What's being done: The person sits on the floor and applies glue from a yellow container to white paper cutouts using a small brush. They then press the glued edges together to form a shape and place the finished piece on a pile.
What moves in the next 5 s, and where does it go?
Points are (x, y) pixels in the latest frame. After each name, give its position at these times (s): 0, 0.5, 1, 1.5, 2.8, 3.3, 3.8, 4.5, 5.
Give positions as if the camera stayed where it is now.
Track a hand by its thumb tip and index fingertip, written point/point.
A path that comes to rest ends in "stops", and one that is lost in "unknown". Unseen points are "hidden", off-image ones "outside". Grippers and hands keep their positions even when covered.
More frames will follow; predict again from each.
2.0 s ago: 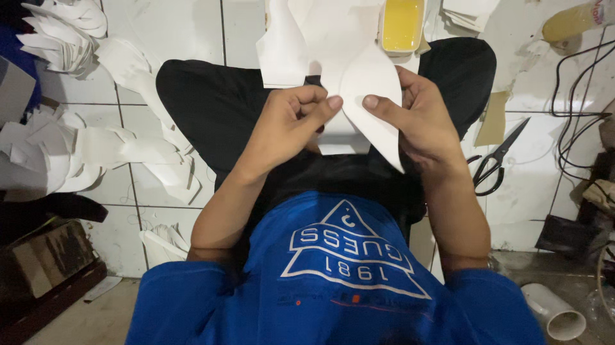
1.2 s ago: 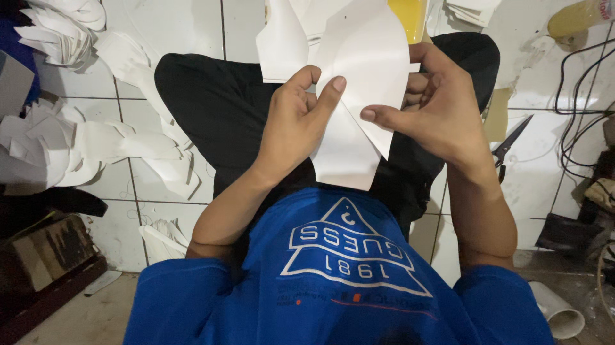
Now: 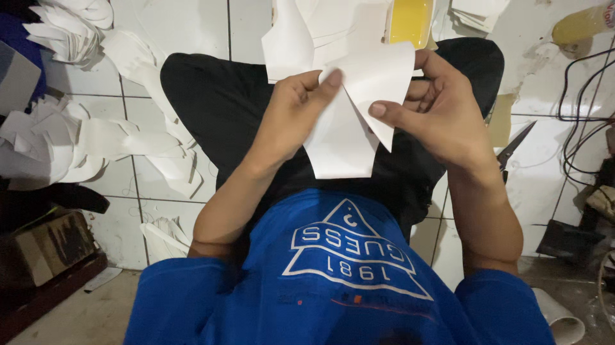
white leaf-shaped paper cutout: (378, 86) (375, 75) (373, 77) (366, 74) (346, 159) (342, 158) (372, 138) (357, 87) (377, 143)
long curved white paper cutout: (336, 120) (341, 117) (346, 126) (332, 112) (375, 108) (370, 107) (368, 85) (317, 96) (378, 94)
left hand: (336, 75)/(350, 99) (343, 72)/(332, 103) (367, 94)/(361, 61) (354, 77)/(345, 70) (335, 148)/(328, 143) (325, 146)/(317, 142) (350, 147)/(336, 147) (337, 113)/(328, 118) (345, 135)/(337, 133)
right hand: (376, 111)/(388, 66) (374, 113)/(402, 86) (374, 106)/(398, 96) (365, 120)/(378, 122) (364, 133)/(372, 124) (392, 124)/(386, 126) (363, 105)/(381, 86) (350, 147)/(364, 141) (364, 131)/(366, 110)

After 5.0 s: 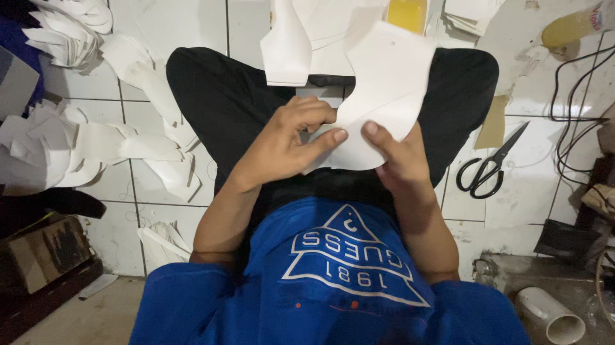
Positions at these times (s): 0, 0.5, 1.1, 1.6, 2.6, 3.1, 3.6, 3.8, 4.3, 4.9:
white leaf-shaped paper cutout: (375, 139) (371, 133) (350, 133) (367, 123) (355, 100) (366, 106) outside outside outside outside
long curved white paper cutout: (375, 91) (371, 95) (384, 87) (388, 66) (327, 132) (333, 145) (453, 20) outside outside outside
left hand: (344, 130)/(336, 129) (349, 136)/(343, 126) (327, 127)/(312, 123) (345, 122)/(330, 116) (350, 115)/(340, 115) (349, 100)/(340, 108) (285, 71)/(289, 69) (292, 80)/(295, 77) outside outside
right hand: (362, 128)/(364, 108) (357, 122)/(368, 102) (393, 109)/(409, 99) (394, 84)/(399, 79) (354, 134)/(364, 126) (363, 146)/(371, 108) unknown

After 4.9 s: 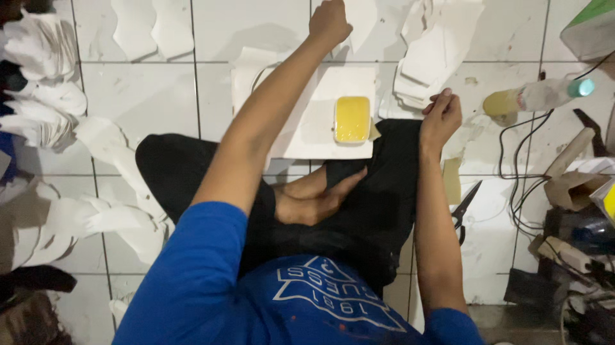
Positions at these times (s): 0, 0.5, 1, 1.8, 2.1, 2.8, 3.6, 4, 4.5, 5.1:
white leaf-shaped paper cutout: (331, 19) outside (336, 7) (368, 193) (372, 196) (380, 202) (380, 180) (365, 166) (366, 181) (328, 230)
long curved white paper cutout: (246, 96) (246, 96) (246, 96) (254, 104) (253, 99) (252, 197) (238, 134) stops
long curved white paper cutout: (173, 27) (173, 27) (173, 27) (173, 27) (173, 27) (173, 27) (173, 27) (173, 27) (150, 24) (279, 197)
left hand: (344, 25)/(339, 13) (333, 33)/(337, 21) outside (250, 93)/(237, 88) (252, 92)/(235, 89) (240, 199)/(248, 158) (213, 87)/(212, 82) (177, 44)/(155, 50) (154, 24)/(146, 9) (269, 211)/(272, 182)
right hand: (450, 91)/(433, 102) (444, 83)/(425, 96) (450, 89)/(431, 95) (358, 190)/(366, 180) (364, 193)/(369, 185) (368, 211)/(379, 198) (371, 182)/(376, 174) (357, 168)/(364, 162) (358, 180)/(357, 181) (318, 238)/(323, 224)

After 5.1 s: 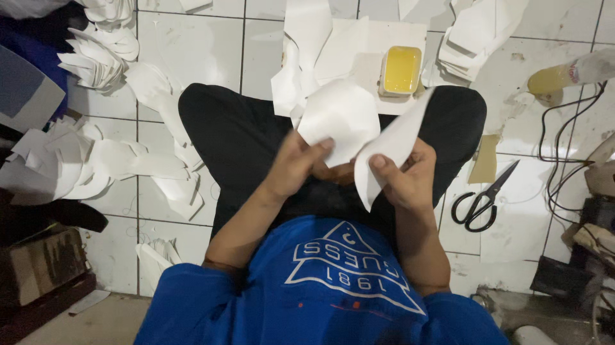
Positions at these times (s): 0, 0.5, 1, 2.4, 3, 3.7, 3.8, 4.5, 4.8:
white leaf-shaped paper cutout: (391, 146) (432, 169) (409, 150) (408, 169) (378, 183) (349, 186) (350, 186) (341, 187) (345, 182)
long curved white paper cutout: (338, 120) (310, 96) (335, 125) (352, 142) (360, 137) (363, 135) (367, 135) (363, 136) (363, 140)
left hand: (326, 134)/(330, 109) (321, 109)/(327, 92) (329, 143)/(342, 135) (349, 175)/(360, 151) (340, 179)/(340, 152) (345, 173)/(344, 158) (345, 176)/(337, 162) (344, 168)/(341, 159) (349, 174)/(347, 154)
right hand: (375, 160)/(379, 152) (409, 179)/(413, 167) (381, 159)/(403, 148) (369, 168)/(387, 167) (355, 182)/(360, 186) (356, 183)/(362, 185) (357, 184)/(364, 185) (351, 186)/(360, 185) (352, 182)/(355, 184)

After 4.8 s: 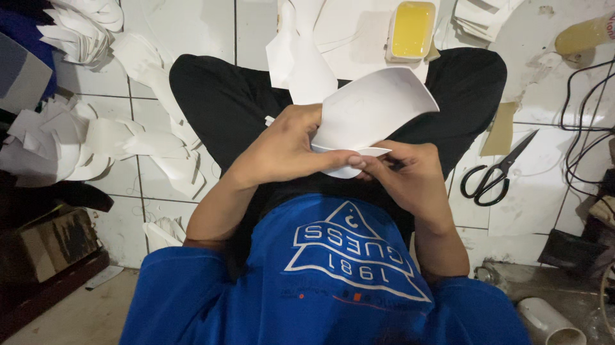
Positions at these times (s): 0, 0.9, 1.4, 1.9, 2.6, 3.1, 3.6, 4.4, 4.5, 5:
white leaf-shaped paper cutout: (346, 161) (345, 165) (360, 153) (365, 122) (383, 110) (387, 100) (381, 91) (367, 77) (366, 78) (355, 76)
long curved white paper cutout: (365, 115) (358, 120) (357, 111) (331, 83) (345, 106) (345, 105) (344, 110) (342, 121) (344, 120) (330, 117)
left hand: (350, 154)/(348, 131) (348, 154)/(341, 139) (347, 147)/(339, 127) (339, 101)/(332, 125) (353, 111)/(322, 135) (364, 119)/(359, 126) (356, 99)/(347, 105) (347, 79)/(347, 75) (351, 86)/(348, 76) (323, 87)/(319, 94)
right hand: (353, 161)/(357, 163) (363, 155)/(372, 147) (382, 128)/(381, 142) (355, 119)/(364, 86) (368, 117)/(382, 70) (370, 110)/(407, 63) (379, 123)/(403, 85) (378, 122)/(379, 115) (379, 120)/(379, 110) (348, 105)/(358, 103)

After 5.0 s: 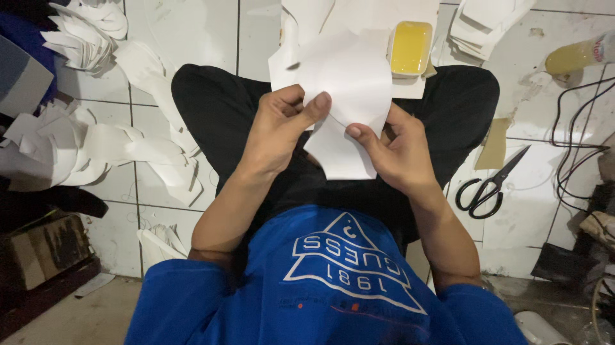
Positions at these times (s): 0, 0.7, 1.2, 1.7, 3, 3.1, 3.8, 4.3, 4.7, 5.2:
white leaf-shaped paper cutout: (357, 91) (349, 117) (357, 126) (362, 123) (379, 51) (379, 55) outside outside stops
long curved white paper cutout: (332, 129) (333, 68) (357, 62) (371, 62) (348, 105) (346, 107) outside outside stops
left hand: (326, 101)/(321, 107) (336, 85)/(336, 81) (349, 122)/(342, 113) (341, 121)/(329, 118) (346, 83)/(338, 89) (341, 77)/(332, 83) (305, 45)/(309, 41) outside outside outside
right hand: (350, 119)/(359, 117) (331, 132)/(344, 111) (372, 97)/(379, 91) (385, 83)/(388, 93) (360, 116)/(372, 105) (364, 120)/(376, 115) (515, 1)/(545, 2) (495, 27)/(507, 18) (491, 16)/(496, 10) outside

